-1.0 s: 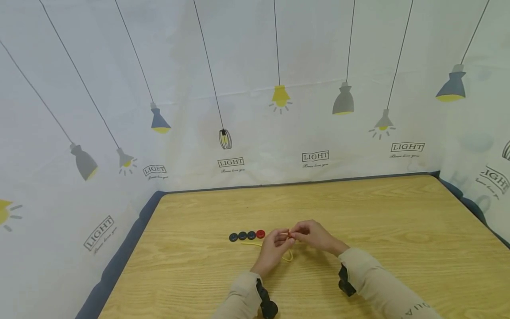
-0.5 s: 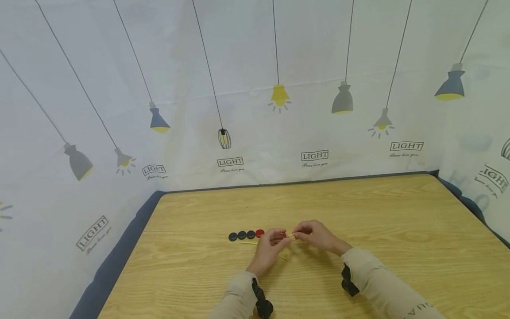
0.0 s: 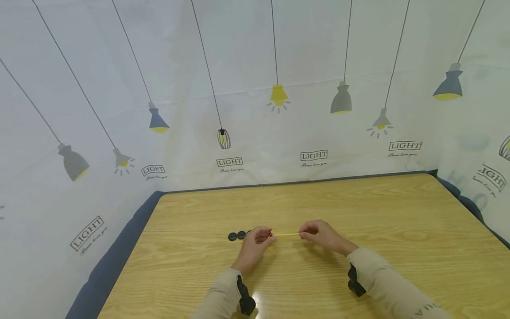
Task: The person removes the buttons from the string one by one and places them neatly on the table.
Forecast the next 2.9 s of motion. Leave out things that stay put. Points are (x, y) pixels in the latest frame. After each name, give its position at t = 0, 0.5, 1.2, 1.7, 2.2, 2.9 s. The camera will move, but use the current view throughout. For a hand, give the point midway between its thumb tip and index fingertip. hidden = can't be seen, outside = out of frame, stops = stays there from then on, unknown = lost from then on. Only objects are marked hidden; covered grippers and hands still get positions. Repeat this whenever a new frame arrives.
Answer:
red button: (271, 234) (256, 238) (234, 242) (224, 246) (219, 239) (223, 237)
yellow string: (284, 235) (276, 237) (276, 241) (279, 249) (284, 249) (285, 249)
left hand: (273, 230) (259, 234) (238, 238) (229, 242) (226, 235) (228, 232)
right hand: (298, 231) (303, 232) (311, 236) (317, 239) (321, 240) (322, 238)

